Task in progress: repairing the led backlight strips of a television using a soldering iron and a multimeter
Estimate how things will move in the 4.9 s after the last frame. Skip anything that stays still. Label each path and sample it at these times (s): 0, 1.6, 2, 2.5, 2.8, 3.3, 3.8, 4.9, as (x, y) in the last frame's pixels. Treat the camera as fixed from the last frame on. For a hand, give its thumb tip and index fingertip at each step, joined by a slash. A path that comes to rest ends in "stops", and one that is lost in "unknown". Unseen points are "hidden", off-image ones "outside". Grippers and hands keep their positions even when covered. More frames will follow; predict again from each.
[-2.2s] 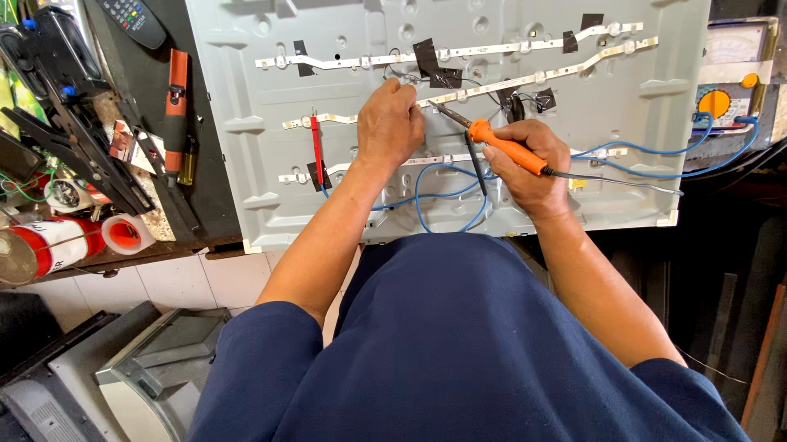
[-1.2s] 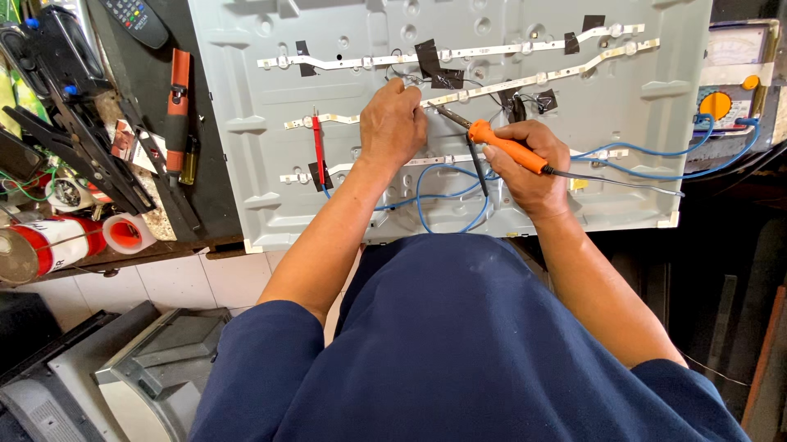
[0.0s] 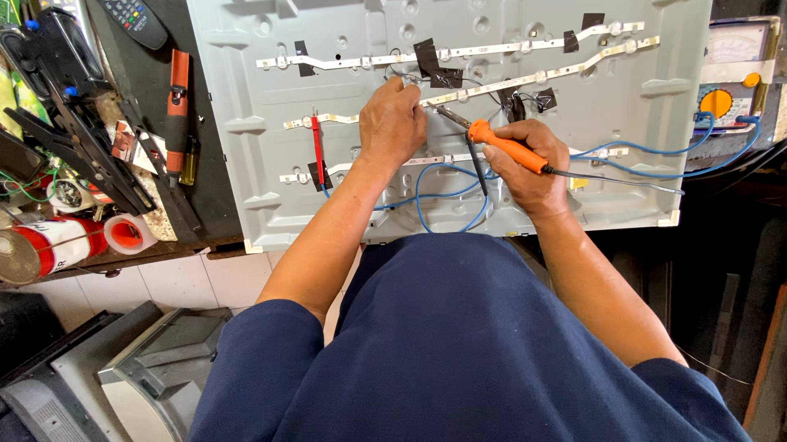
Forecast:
orange soldering iron: (492, 138) outside outside outside outside hidden hidden hidden
blue solder wire spool: hidden (171, 186) (202, 190) (216, 194) stops
red multimeter probe: (317, 147) (317, 147) (317, 147) (317, 147) (317, 147) (321, 142) (325, 122) (390, 136)
black multimeter probe: (477, 163) (477, 163) (477, 163) (477, 163) (477, 163) (477, 163) (496, 124) (503, 154)
left hand: (413, 108)/(409, 111) (180, 180)/(171, 181) (214, 179)/(186, 180) (292, 186)/(296, 165) (320, 187)/(332, 162) (326, 162)/(310, 150) (352, 137)/(340, 120) (398, 127)/(396, 117)
right hand: (488, 148)/(500, 134) outside outside outside outside (489, 166)/(498, 151) (491, 137)/(493, 108) (475, 155)/(482, 132)

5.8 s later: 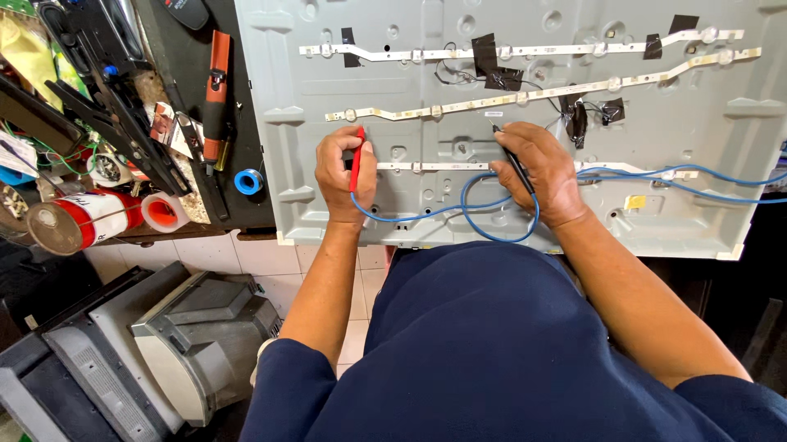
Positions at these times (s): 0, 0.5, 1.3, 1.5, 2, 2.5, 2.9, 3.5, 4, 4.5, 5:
red multimeter probe: (357, 158) (352, 164) (437, 146) (408, 148) (432, 139) (422, 123) (424, 132) (424, 130) (421, 104) (455, 99) (457, 98)
black multimeter probe: (515, 162) (522, 160) (515, 150) (506, 151) (492, 143) (485, 144) (495, 122) (492, 124) (473, 140) (524, 145) (517, 143)
left hand: (366, 144)/(357, 147) (360, 147)/(351, 152) (448, 135)/(444, 132) (420, 138)/(414, 135) (445, 129)/(443, 127) (440, 116)/(437, 114) (439, 125)/(437, 123) (439, 124)/(438, 121) (436, 107)/(436, 108) (470, 103)/(465, 104) (469, 103)/(469, 102)
right hand: (491, 160)/(496, 137) (495, 158)/(503, 134) (496, 151)/(501, 133) (489, 152)/(492, 134) (479, 142)/(477, 130) (472, 144)/(470, 133) (483, 123)/(481, 108) (482, 127)/(476, 112) (467, 150)/(469, 141) (510, 148)/(512, 131) (504, 146)/(505, 129)

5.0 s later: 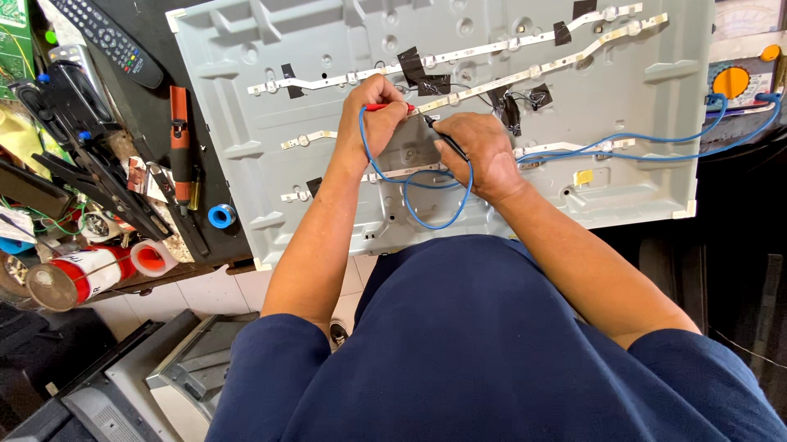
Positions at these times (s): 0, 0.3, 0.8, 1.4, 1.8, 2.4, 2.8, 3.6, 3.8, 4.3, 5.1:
red multimeter probe: (387, 108) (387, 107) (403, 99) (459, 73) (458, 74) (459, 77) (370, 138) (381, 137) (379, 133) (380, 125) (381, 122)
black multimeter probe: (448, 139) (447, 139) (508, 127) (506, 122) (509, 123) (510, 123) (506, 128) (451, 136) stops
left hand: (400, 110)/(398, 110) (400, 109)/(398, 109) (420, 99)/(417, 98) (465, 84)/(469, 81) (467, 79)/(468, 79) (466, 85)/(467, 85) (385, 127)/(381, 124) (394, 129)/(390, 126) (392, 125)/(390, 124) (396, 118)/(394, 120) (398, 116)/(396, 116)
right hand: (438, 144)/(436, 128) (438, 142)/(436, 128) (495, 128)/(497, 113) (498, 128)/(501, 110) (500, 129)/(502, 111) (502, 127)/(502, 111) (490, 130)/(493, 113) (439, 137)/(435, 123) stops

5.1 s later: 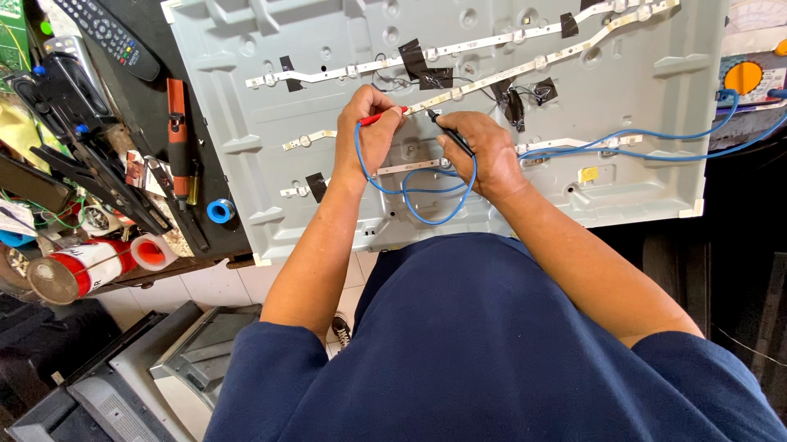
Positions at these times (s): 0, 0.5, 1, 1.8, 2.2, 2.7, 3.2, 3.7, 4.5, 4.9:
black multimeter probe: (451, 134) (455, 135) (455, 135) (455, 135) (583, 127) (594, 87) stops
right hand: (440, 137)/(439, 122) (441, 137)/(441, 123) (442, 135)/(441, 122) (441, 138)/(442, 119) (564, 107)/(571, 96) (572, 77)/(581, 61) (572, 81)/(578, 70) (574, 81)/(578, 72) (571, 81)/(577, 70) (572, 78)/(575, 65)

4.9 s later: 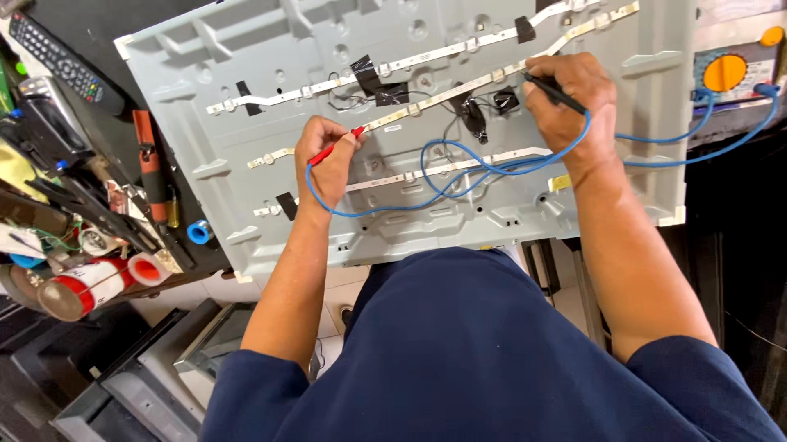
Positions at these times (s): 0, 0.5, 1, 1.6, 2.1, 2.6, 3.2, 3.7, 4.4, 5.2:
red multimeter probe: (334, 146) (332, 151) (332, 149) (324, 140) (323, 140) (326, 143) (328, 143) (334, 147) (474, 128) (470, 124)
left hand: (348, 138)/(347, 140) (343, 143)/(343, 145) (344, 139)/(343, 143) (344, 132)/(342, 135) (342, 132)/(339, 137) (343, 133)/(341, 137) (343, 135)/(342, 138) (349, 137)/(346, 140) (481, 116)/(480, 117) (477, 115)/(477, 114)

